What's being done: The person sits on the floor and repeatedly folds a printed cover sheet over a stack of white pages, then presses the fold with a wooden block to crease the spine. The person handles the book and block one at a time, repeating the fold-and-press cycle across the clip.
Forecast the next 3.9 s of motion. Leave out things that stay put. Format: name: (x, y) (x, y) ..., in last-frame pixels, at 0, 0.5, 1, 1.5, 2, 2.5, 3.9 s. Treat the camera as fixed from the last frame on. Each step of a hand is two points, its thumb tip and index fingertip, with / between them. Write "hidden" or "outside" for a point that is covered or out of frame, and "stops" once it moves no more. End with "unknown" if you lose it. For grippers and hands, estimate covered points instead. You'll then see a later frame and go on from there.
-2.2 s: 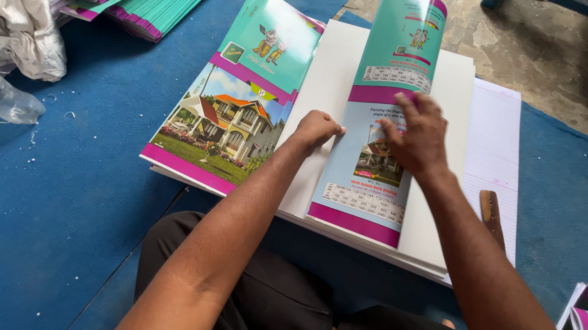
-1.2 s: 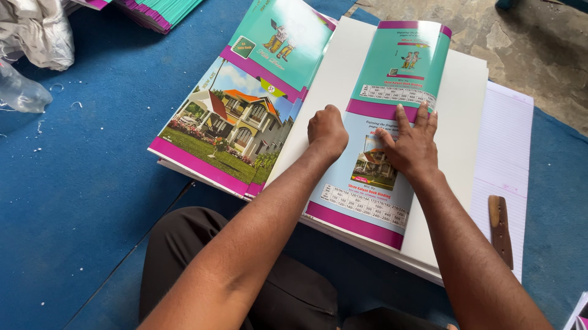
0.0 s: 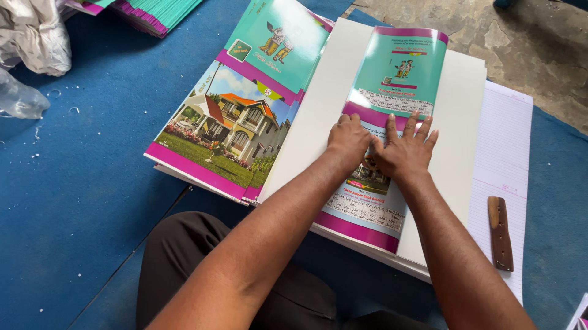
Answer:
wooden block: (500, 233) (500, 233) (503, 234) (506, 236) (497, 190) (424, 168) (444, 67)
left hand: (359, 162)/(356, 138) (365, 192)/(364, 148) (368, 191)/(361, 136) (371, 191)/(366, 135) (368, 192)/(367, 133) (367, 191)/(365, 133) (365, 192)/(364, 128)
right hand: (373, 138)/(392, 115) (372, 140)/(391, 119) (444, 157)/(450, 142) (492, 231)/(509, 235) (488, 204)/(492, 197) (429, 182)/(423, 158) (446, 86)/(451, 67)

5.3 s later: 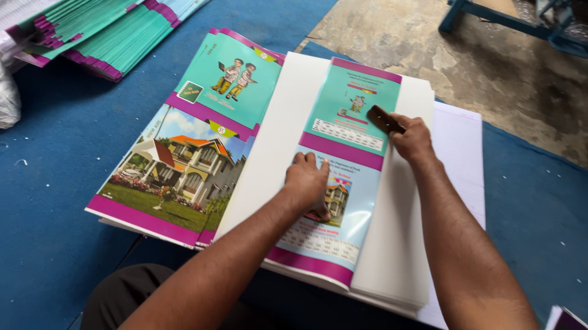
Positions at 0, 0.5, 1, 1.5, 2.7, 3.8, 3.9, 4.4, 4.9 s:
wooden block: (387, 122) (378, 165) (370, 229) (368, 289) (454, 262) (466, 284) stops
printed cover sheet: (340, 158) (338, 161) (338, 166) (340, 166) (331, 166) (315, 134) (302, 132) (243, 125) (201, 133)
left hand: (325, 224)/(322, 158) (327, 227)/(322, 162) (327, 227)/(322, 162) (329, 223)/(323, 163) (366, 237)/(350, 195) (318, 155)/(315, 152) (305, 144)/(301, 132) (203, 111)/(204, 85) (133, 139)/(138, 119)
right hand: (395, 135)/(392, 115) (390, 173)/(382, 153) (378, 226)/(365, 205) (378, 277)/(357, 256) (449, 252)/(452, 243) (398, 233)/(424, 226) (398, 232)/(426, 225) (397, 235)/(422, 231) (400, 236)/(416, 231)

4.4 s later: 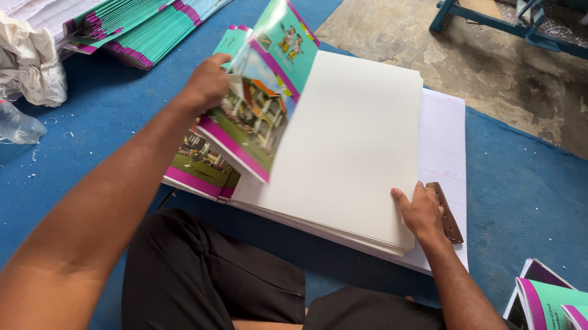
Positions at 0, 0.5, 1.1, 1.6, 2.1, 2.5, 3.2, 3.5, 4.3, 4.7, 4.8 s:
printed cover sheet: (262, 92) (224, 103) (226, 111) (231, 105) stops
printed cover sheet: (340, 151) (340, 151) (340, 151) (340, 142) (344, 136) (348, 139) (360, 141) (359, 139) (347, 124) (339, 119) (340, 118)
left hand: (230, 77)/(231, 57) (167, 105)/(171, 90) (195, 114)/(191, 91) (273, 151)/(257, 134) (268, 136)/(253, 127) (276, 136)/(273, 132) (297, 147)/(282, 135) (301, 146)/(287, 136) (305, 119)/(307, 133) (316, 118)/(310, 126) (317, 118)/(310, 125)
right hand: (393, 191)/(415, 190) (396, 190)/(410, 189) (389, 190)/(425, 176) (392, 189)/(417, 185) (422, 177)/(424, 175) (427, 183)/(439, 172) (456, 163)/(454, 156) (435, 146)/(439, 136) (327, 145)/(322, 127) (312, 138)/(315, 114) (317, 127)/(321, 108)

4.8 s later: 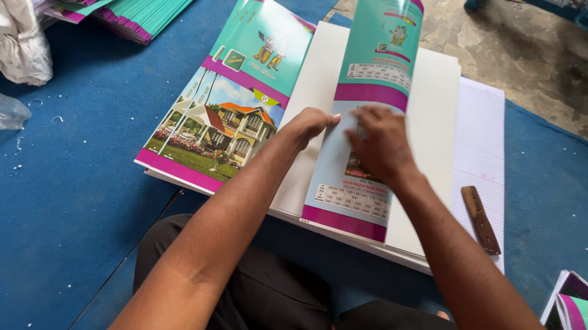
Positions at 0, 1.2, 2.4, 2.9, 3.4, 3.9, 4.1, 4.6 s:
left hand: (342, 117)/(330, 124) (316, 130)/(309, 121) (312, 124)/(312, 121) (344, 150)/(341, 126) (341, 175)/(352, 141) (342, 177)/(355, 126) stops
right hand: (347, 133)/(353, 111) (350, 122)/(379, 95) (348, 127)/(375, 101) (348, 126)/(372, 99) (345, 129)/(371, 106) (392, 132)/(398, 116) (423, 152)/(423, 142) (471, 218)/(491, 207)

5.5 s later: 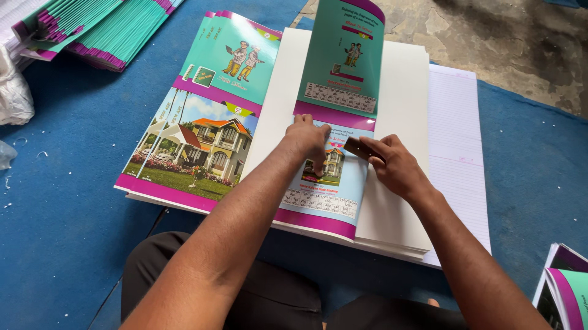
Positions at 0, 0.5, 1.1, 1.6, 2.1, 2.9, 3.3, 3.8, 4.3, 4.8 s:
wooden block: (365, 150) (365, 113) (368, 70) (379, 44) (383, 39) (372, 93) (370, 131) (365, 184) (365, 215) (369, 184)
left hand: (318, 178)/(327, 129) (316, 178)/(327, 126) (317, 180)/(327, 124) (316, 179)/(326, 124) (316, 180)/(326, 124) (320, 178)/(328, 123) (321, 177)/(328, 122) (319, 181)/(327, 126) (320, 182)/(327, 127) (324, 170)/(323, 117)
right hand: (372, 160)/(363, 139) (374, 128)/(368, 108) (381, 89)/(376, 68) (386, 62)/(388, 45) (391, 57)/(392, 42) (379, 108)/(375, 91) (377, 144)/(368, 125) (371, 190)/(357, 175) (372, 218)/(353, 202) (372, 194)/(365, 174)

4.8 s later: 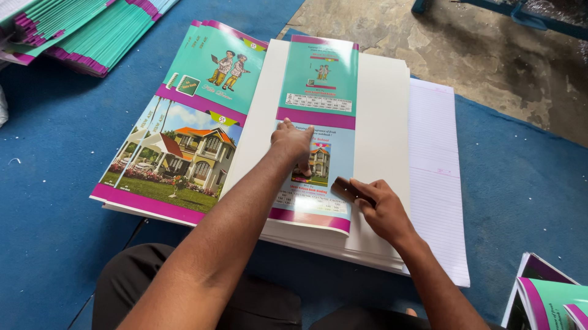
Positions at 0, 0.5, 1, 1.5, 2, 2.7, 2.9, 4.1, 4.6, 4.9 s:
wooden block: (354, 192) (347, 221) (359, 227) (439, 229) (441, 236) (445, 248) (445, 248) (445, 248) hidden hidden
printed cover sheet: (316, 128) (316, 127) (316, 130) (313, 132) (309, 132) (288, 114) (264, 104) (195, 120) stops
printed cover sheet: (375, 151) (375, 151) (375, 151) (375, 151) (375, 151) (375, 151) (375, 151) (375, 151) (328, 147) (329, 144)
left hand: (311, 178)/(311, 125) (311, 176)/(312, 124) (310, 178)/(308, 133) (347, 184)/(332, 154) (346, 189)/(325, 151) (292, 141)/(284, 137) (256, 124)/(251, 115) (133, 137)/(122, 117) (201, 138)/(196, 118) (240, 142)/(236, 158)
right hand: (358, 202)/(351, 182) (356, 226)/(338, 211) (366, 228)/(349, 210) (430, 216)/(436, 200) (398, 195)/(415, 191) (383, 197)/(397, 200) (384, 197)/(398, 199) (385, 200)/(404, 194) (405, 187)/(415, 179) (413, 186)/(419, 179)

